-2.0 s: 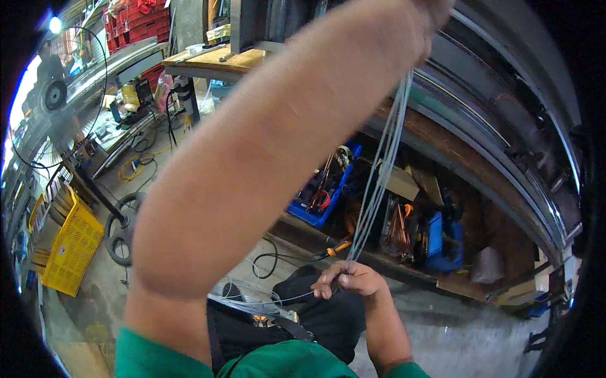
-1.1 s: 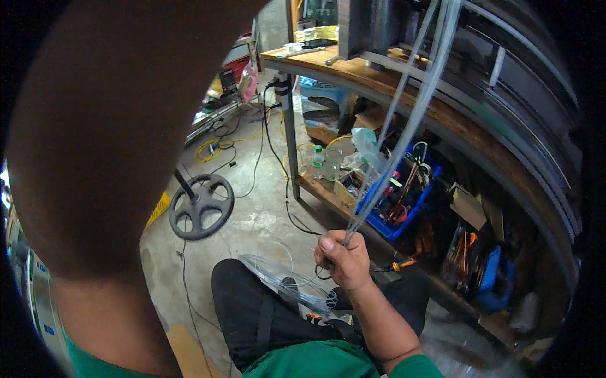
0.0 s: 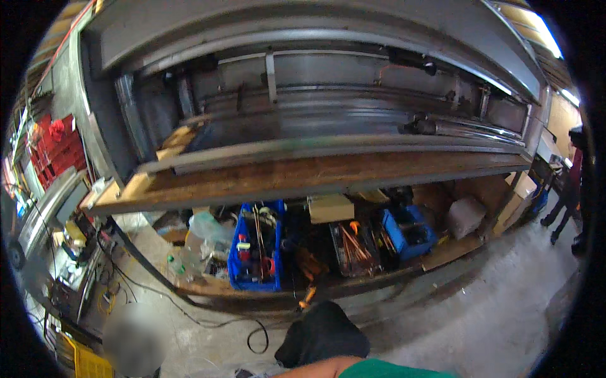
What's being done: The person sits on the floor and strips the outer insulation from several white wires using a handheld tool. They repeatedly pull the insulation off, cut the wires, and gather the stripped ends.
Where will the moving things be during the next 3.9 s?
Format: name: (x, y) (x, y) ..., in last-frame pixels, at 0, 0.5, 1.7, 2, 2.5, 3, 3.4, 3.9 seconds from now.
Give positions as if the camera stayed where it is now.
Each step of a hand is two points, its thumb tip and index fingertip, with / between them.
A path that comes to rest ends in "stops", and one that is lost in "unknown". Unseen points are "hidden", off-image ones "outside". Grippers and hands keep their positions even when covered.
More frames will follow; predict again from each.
left hand: outside outside outside outside outside outside outside outside/(178, 377)
right hand: outside (242, 358)/(237, 343) outside outside outside outside (301, 335)/(300, 319) (323, 327)/(336, 309)

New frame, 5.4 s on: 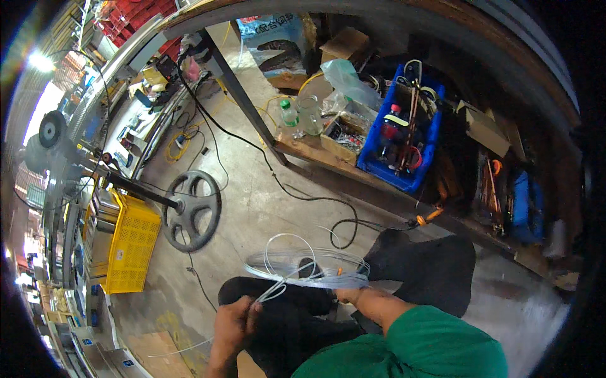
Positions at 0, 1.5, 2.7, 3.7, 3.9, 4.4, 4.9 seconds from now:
bundle of white wires: (260, 300) (264, 327) (253, 354) (249, 351) (251, 355) (237, 355) (237, 350)
orange and black pliers: (340, 277) (326, 310) (326, 301) (316, 300) (321, 302) (322, 292) (328, 296)
left hand: (259, 303)/(254, 310) (268, 330)/(258, 339) (282, 335)/(270, 339) (279, 332)/(274, 335) (283, 334)/(276, 337) (282, 328)/(277, 326) (283, 326)/(276, 325)
right hand: (341, 298)/(341, 293) (346, 348)/(319, 320) (339, 330)/(325, 311) (323, 327)/(326, 320) (323, 317)/(328, 308) (322, 314)/(318, 301) (331, 312)/(330, 298)

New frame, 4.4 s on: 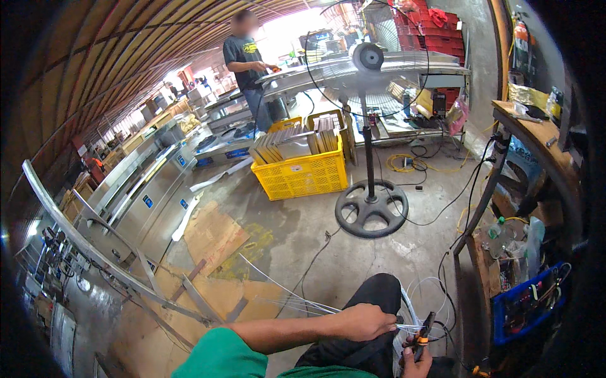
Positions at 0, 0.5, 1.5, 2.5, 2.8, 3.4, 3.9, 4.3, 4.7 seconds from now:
bundle of white wires: (336, 312) (343, 310) (350, 318) (384, 318) (380, 322) (377, 323) (377, 323) (372, 317) (350, 303)
orange and black pliers: (423, 337) (425, 342) (423, 341) (421, 348) (424, 352) (419, 360) (419, 360) (410, 361) (398, 368)
left hand: (393, 329)/(385, 325) (397, 328)/(387, 325) (376, 324)/(361, 327) (407, 327)/(402, 326) (405, 334)/(401, 330) (398, 340)/(400, 335) (395, 339)/(397, 333) (392, 336)/(396, 330) (375, 332)/(373, 324)
right hand: (406, 349)/(411, 341) (413, 353)/(423, 345) (412, 352)/(409, 345) (407, 371)/(408, 349) (410, 372)/(410, 352) outside/(403, 363) outside/(408, 355) outside/(391, 362) outside/(388, 374)

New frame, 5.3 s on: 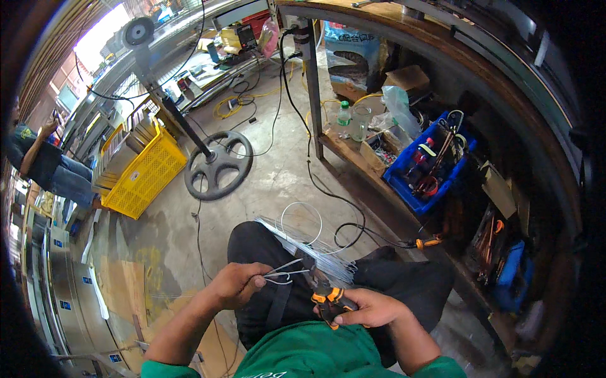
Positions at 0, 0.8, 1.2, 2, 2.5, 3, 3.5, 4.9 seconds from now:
bundle of white wires: (260, 276) (253, 290) (248, 288) (232, 285) (223, 271) (175, 220) (170, 195) (246, 255)
orange and black pliers: (327, 296) (332, 297) (330, 299) (325, 304) (339, 307) (364, 275) (319, 272) (325, 306)
left hand: (266, 278)/(271, 274) (279, 308)/(288, 286) (275, 307)/(285, 286) (267, 306)/(275, 289) (267, 292)/(259, 282) (225, 223)/(224, 220) (49, 115)/(56, 122) (180, 183)/(186, 185)
right hand: (334, 323)/(319, 307) (338, 324)/(318, 304) (334, 327)/(313, 305) (331, 330)/(313, 320) (352, 323)/(324, 316) (365, 296)/(356, 278) (326, 298)/(313, 263) (317, 325)/(304, 304)

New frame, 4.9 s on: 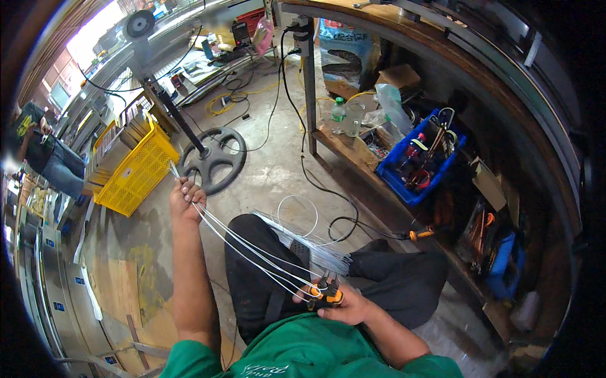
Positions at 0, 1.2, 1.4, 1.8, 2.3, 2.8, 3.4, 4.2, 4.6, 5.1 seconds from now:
bundle of white wires: (241, 248) (170, 260) (168, 272) (181, 275) (188, 262) (187, 255) (205, 261) (208, 262) (187, 241) (198, 207)
orange and black pliers: (325, 294) hidden hidden (298, 270) (298, 282) (295, 286) (299, 294) (299, 295) (286, 292) (329, 234)
left hand: (175, 177)/(182, 178) (97, 233)/(106, 232) (94, 236)/(104, 235) (73, 224)/(83, 229) (91, 198)/(98, 199) (94, 199)/(102, 200) (130, 197)/(138, 199) (132, 199)/(140, 200) (104, 162)/(115, 165) (54, 167)/(55, 154)
right hand: (318, 313)/(304, 293) (292, 269)/(285, 266) (322, 283)/(309, 282) (306, 287)/(285, 274) (307, 300)/(281, 280) (301, 303)/(277, 284) (299, 314)/(275, 299) (291, 316)/(286, 313) (279, 312)/(279, 307) (321, 259)/(321, 245)

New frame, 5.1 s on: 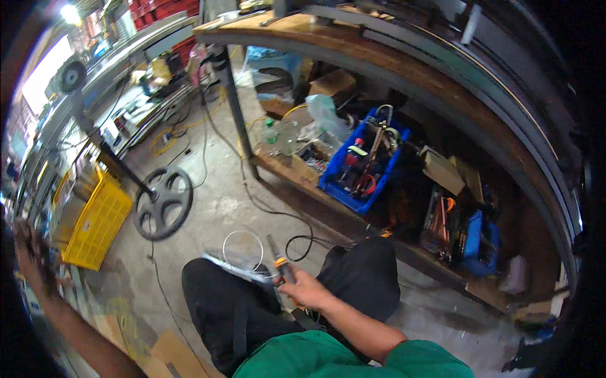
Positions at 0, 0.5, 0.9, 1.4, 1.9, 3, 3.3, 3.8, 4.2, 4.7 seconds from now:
bundle of white wires: (149, 260) (153, 219) (222, 212) (193, 282) (196, 284) (260, 299) (253, 287) (257, 307) (242, 292) (247, 302)
orange and black pliers: (281, 262) (430, 256) hidden hidden hidden hidden hidden hidden hidden hidden
left hand: (21, 236)/(21, 222) (137, 238)/(135, 225) (208, 230)/(193, 224) (273, 290)/(262, 283) (269, 303)/(266, 299) (258, 304)/(246, 301) (242, 289)/(232, 290) (247, 313)/(237, 314) (227, 298)/(212, 296) (230, 312)/(213, 304)
right hand: (278, 287)/(276, 273) (417, 257)/(424, 256) (370, 298)/(376, 295) (414, 231)/(414, 221) (263, 300)/(267, 265) (276, 302)/(277, 291) (282, 286)/(278, 280) (293, 306)/(295, 303) (291, 297)/(287, 287) (299, 307)/(303, 304)

